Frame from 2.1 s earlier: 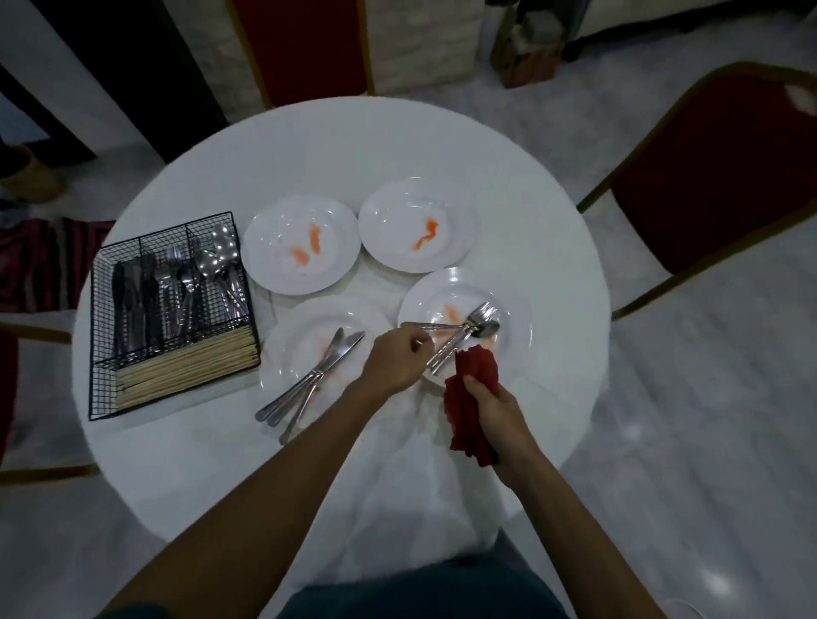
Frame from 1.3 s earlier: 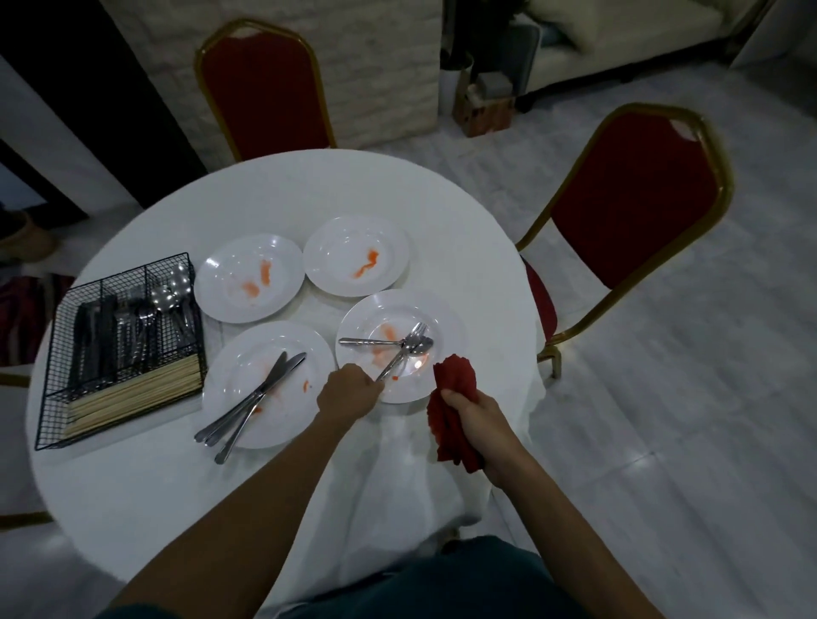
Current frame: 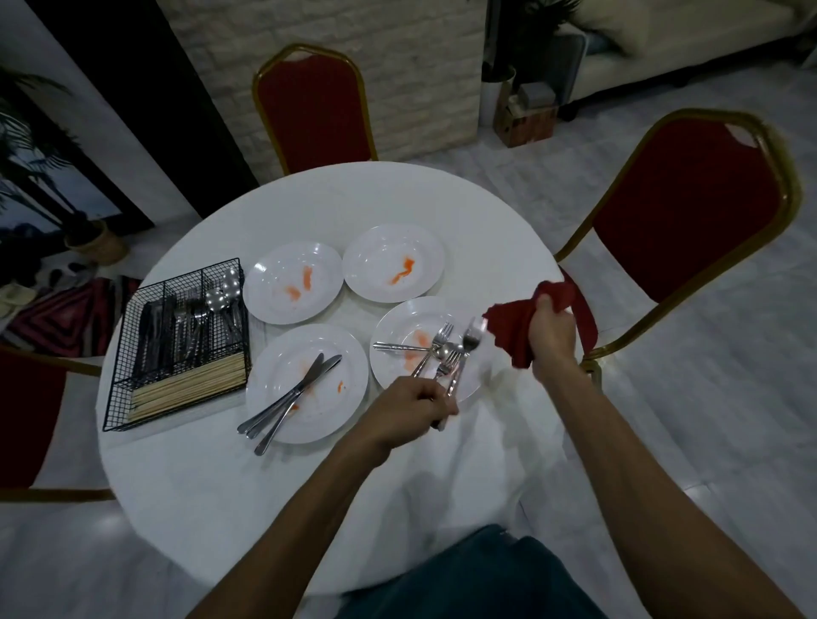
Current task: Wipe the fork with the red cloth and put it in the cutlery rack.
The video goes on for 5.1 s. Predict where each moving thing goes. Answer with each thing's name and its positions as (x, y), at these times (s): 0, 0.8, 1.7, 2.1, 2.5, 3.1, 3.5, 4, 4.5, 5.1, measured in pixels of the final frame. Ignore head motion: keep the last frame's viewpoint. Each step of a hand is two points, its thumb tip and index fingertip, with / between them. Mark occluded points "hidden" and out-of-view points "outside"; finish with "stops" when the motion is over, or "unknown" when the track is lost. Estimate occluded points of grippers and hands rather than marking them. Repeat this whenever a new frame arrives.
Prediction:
red cloth: (530, 324) (524, 316) (400, 404) (334, 391) (273, 378) (231, 373) (240, 383) (311, 377) (450, 403) (485, 408)
silver fork: (457, 373) (436, 355) (362, 357) (311, 345) (248, 350) (183, 330) (188, 334) stops
left hand: (450, 403)/(454, 418) (430, 374)/(424, 398) (335, 319)/(341, 339) (299, 333)/(303, 346) (253, 362)/(258, 354) (174, 324)/(180, 321) (178, 322)/(183, 316) (284, 337)/(292, 331) (424, 405)/(405, 422) (437, 412)/(432, 408)
right hand: (541, 293)/(525, 307) (526, 284)/(514, 299) (384, 379)/(375, 374) (320, 363)/(315, 372) (260, 356)/(254, 358) (222, 354)/(218, 358) (233, 361)/(235, 370) (310, 342)/(307, 349) (464, 365)/(444, 378) (487, 376)/(485, 388)

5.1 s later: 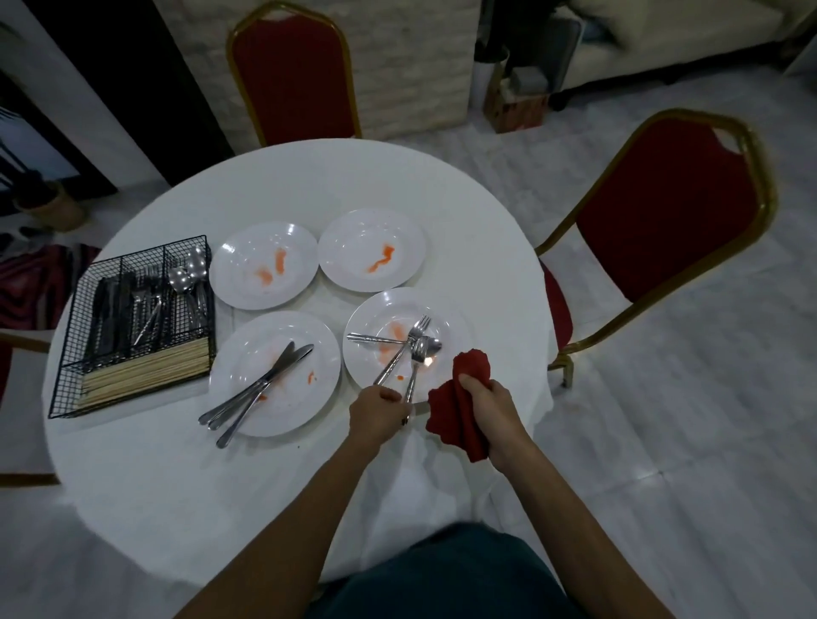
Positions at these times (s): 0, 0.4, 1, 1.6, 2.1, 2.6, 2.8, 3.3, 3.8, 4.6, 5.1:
red cloth: (458, 407) (439, 389) (441, 342) (411, 378) (387, 409) (331, 421) (298, 408) (223, 393) (238, 384) (397, 392) (462, 416)
silver fork: (412, 376) (441, 355) (424, 376) (412, 359) (369, 368) (307, 374) (270, 362) (198, 359) (131, 306) hidden hidden
left hand: (409, 409)/(405, 404) (429, 391)/(432, 406) (406, 405)/(409, 421) (379, 378)/(383, 396) (359, 373)/(380, 365) (288, 358)/(295, 367) (252, 345)/(260, 356) (184, 346)/(189, 354) (117, 306)/(128, 325) (356, 360)/(367, 355) (400, 375)/(388, 392)
right hand: (461, 375)/(459, 387) (439, 359)/(423, 373) (445, 325)/(441, 329) (401, 350)/(402, 351) (380, 379)/(365, 380) (320, 396)/(315, 404) (287, 382)/(285, 391) (210, 373)/(212, 378) (233, 362)/(231, 361) (416, 355)/(395, 365) (478, 384)/(461, 389)

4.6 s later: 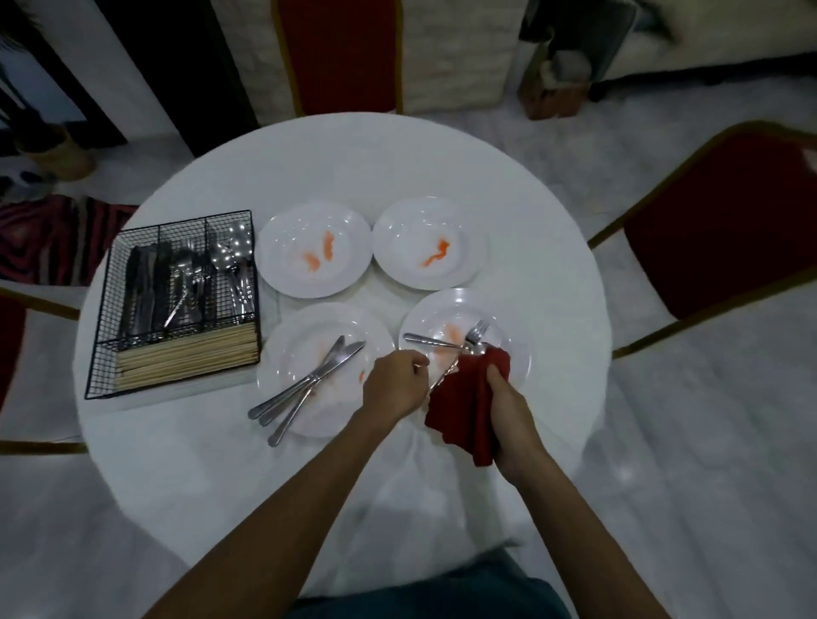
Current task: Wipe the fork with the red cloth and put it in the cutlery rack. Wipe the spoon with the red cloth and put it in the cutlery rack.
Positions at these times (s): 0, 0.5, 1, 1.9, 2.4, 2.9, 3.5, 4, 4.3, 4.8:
red cloth: (467, 406) (534, 437) (481, 385) (458, 378) (428, 429) (363, 429) (253, 407) (280, 400) (326, 400) (416, 416)
silver fork: (460, 354) (467, 358) (491, 382) (465, 367) (417, 370) (345, 374) (213, 350) (161, 284) hidden hidden
left hand: (420, 366)/(429, 360) (461, 384)/(446, 400) (495, 406)/(499, 423) (466, 405)/(463, 431) (411, 353)/(419, 370) (332, 362)/(335, 384) (227, 369)/(237, 364) (155, 274)/(157, 276) (194, 290)/(199, 295) (358, 353)/(363, 362)
right hand: (491, 369)/(464, 376) (555, 406)/(533, 408) (493, 368)/(474, 371) (481, 349)/(454, 357) (424, 393)/(414, 389) (349, 394)/(342, 399) (238, 376)/(239, 381) (277, 367)/(275, 373) (322, 368)/(322, 372) (433, 373)/(412, 387)

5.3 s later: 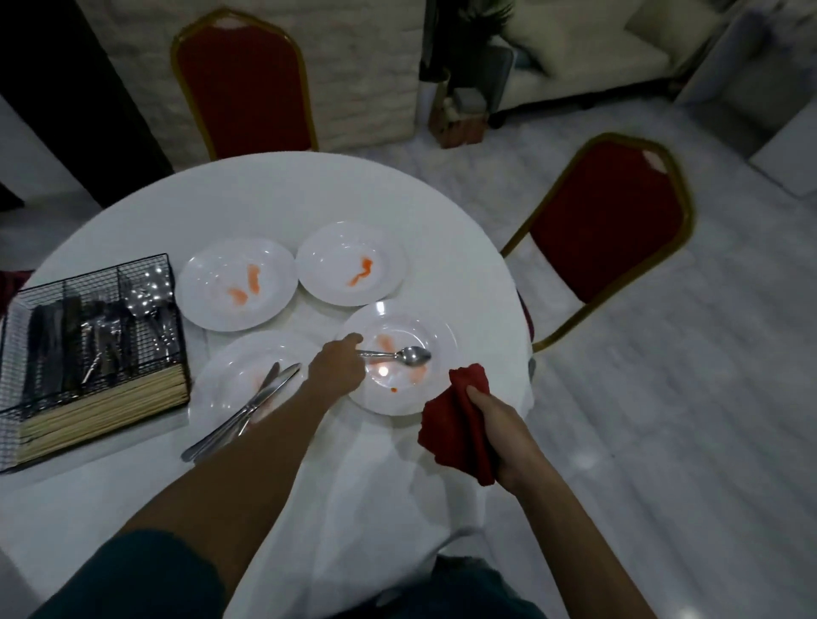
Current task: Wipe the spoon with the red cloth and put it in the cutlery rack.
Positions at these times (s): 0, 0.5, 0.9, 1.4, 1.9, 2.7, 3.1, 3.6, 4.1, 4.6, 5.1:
red cloth: (457, 425) (476, 422) (440, 380) (415, 382) (407, 423) (421, 371) (422, 443) (419, 398) (405, 364) (387, 381) (349, 427)
silver spoon: (387, 355) (384, 362) (418, 383) (392, 405) (347, 398) (408, 385) (346, 394) (363, 394) (387, 366) (381, 380) (301, 384)
left hand: (356, 358)/(362, 342) (375, 376)/(363, 385) (429, 409)/(421, 433) (403, 428)/(390, 454) (326, 400)/(312, 411) (410, 406)/(415, 425) (342, 364)/(335, 389) (338, 381)/(342, 406) (393, 413)/(403, 418) (346, 348)/(352, 350) (272, 370)/(286, 394)
right hand: (466, 389)/(452, 399) (503, 382)/(475, 392) (465, 361)/(437, 367) (413, 365)/(413, 358) (406, 396)/(395, 393) (427, 351)/(423, 341) (397, 441)/(384, 424) (406, 393)/(398, 386) (415, 335)/(391, 343) (377, 360)/(375, 353) (332, 411)/(332, 404)

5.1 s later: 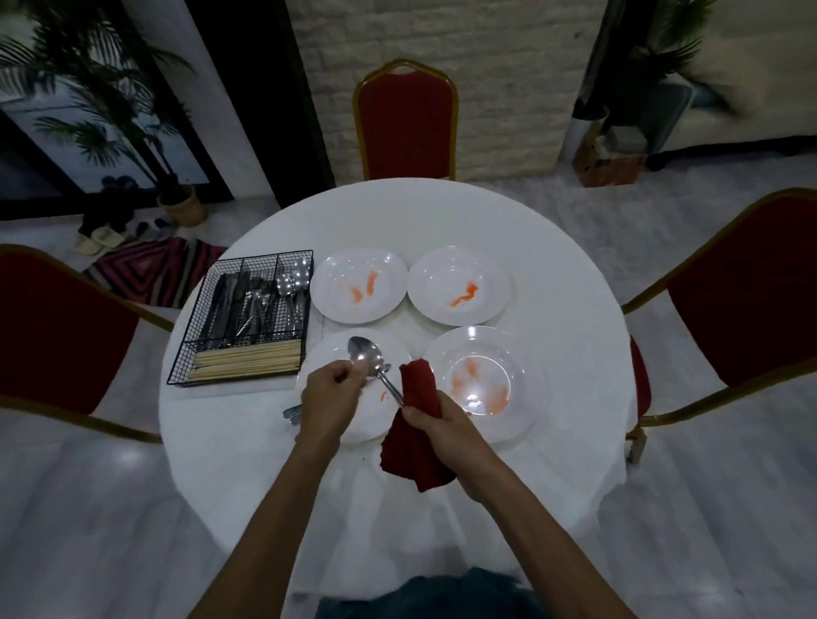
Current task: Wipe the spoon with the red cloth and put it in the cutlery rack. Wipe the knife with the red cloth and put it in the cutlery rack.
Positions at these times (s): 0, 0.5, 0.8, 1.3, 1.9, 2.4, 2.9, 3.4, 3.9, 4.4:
red cloth: (415, 430) (335, 417) (304, 401) (302, 403) (349, 418) (358, 429) (363, 392) (414, 376) (337, 390) (294, 411)
silver spoon: (386, 380) (327, 366) (305, 360) (277, 316) (289, 304) stops
silver table knife: (335, 392) (335, 392) (335, 392) (335, 392) (335, 392) (336, 389) (354, 413) (337, 392) (337, 404) (303, 410)
left hand: (364, 360)/(369, 383) (307, 348)/(311, 361) (295, 377)/(299, 382) (264, 325)/(268, 328) (297, 324)/(304, 330) (325, 395)/(310, 403) (347, 410)/(347, 426) (346, 386)/(324, 411) (308, 342)/(310, 366) (307, 347)/(297, 368)
right hand: (404, 410)/(406, 404) (326, 397)/(330, 391) (300, 384)/(299, 375) (297, 386)/(302, 382) (352, 397)/(353, 402) (373, 404)/(363, 408) (365, 374)/(349, 381) (430, 350)/(423, 357) (333, 368)/(329, 381) (301, 368)/(272, 396)

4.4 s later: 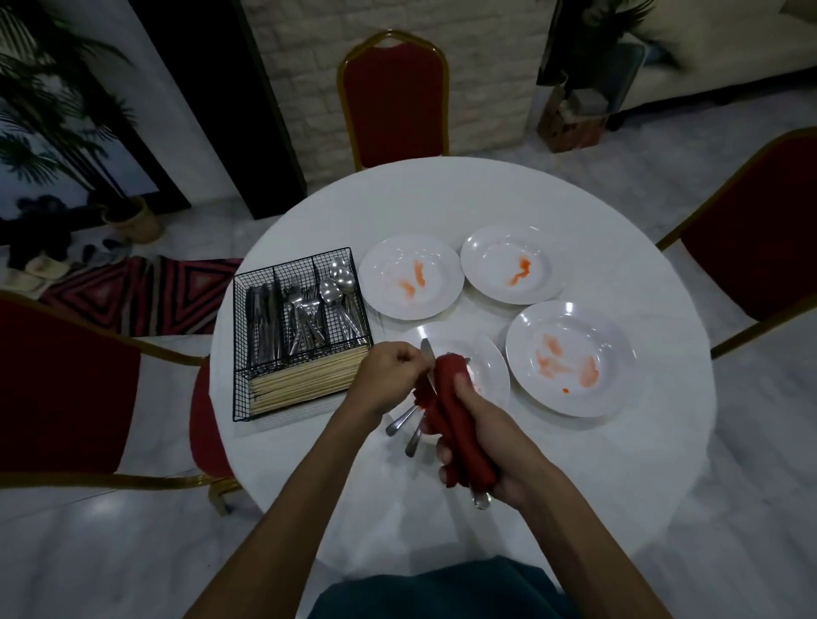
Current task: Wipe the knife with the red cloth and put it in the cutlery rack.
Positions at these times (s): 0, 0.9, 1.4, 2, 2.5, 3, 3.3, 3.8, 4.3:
red cloth: (456, 422) (424, 428) (378, 427) (411, 418) (446, 429) (466, 432) (456, 423) (466, 426) (482, 379)
silver table knife: (452, 419) (398, 388) (331, 376) (258, 328) (262, 317) (262, 318) hidden hidden hidden
silver table knife: (411, 412) (411, 412) (411, 412) (411, 412) (411, 412) (411, 412) (411, 412) (426, 389) (463, 393)
left hand: (430, 351)/(429, 375) (364, 338)/(375, 358) (346, 387)/(356, 394) (258, 342)/(269, 338) (274, 354)/(283, 347) (264, 348)/(270, 337) (340, 354)/(347, 340) (423, 405)/(412, 419) (469, 392)/(464, 415)
right hand: (452, 374)/(419, 411) (410, 398)/(398, 412) (358, 401)/(359, 405) (393, 397)/(393, 405) (431, 406)/(428, 420) (452, 408)/(449, 418) (452, 391)/(440, 407) (463, 393)/(459, 403) (484, 354)/(471, 356)

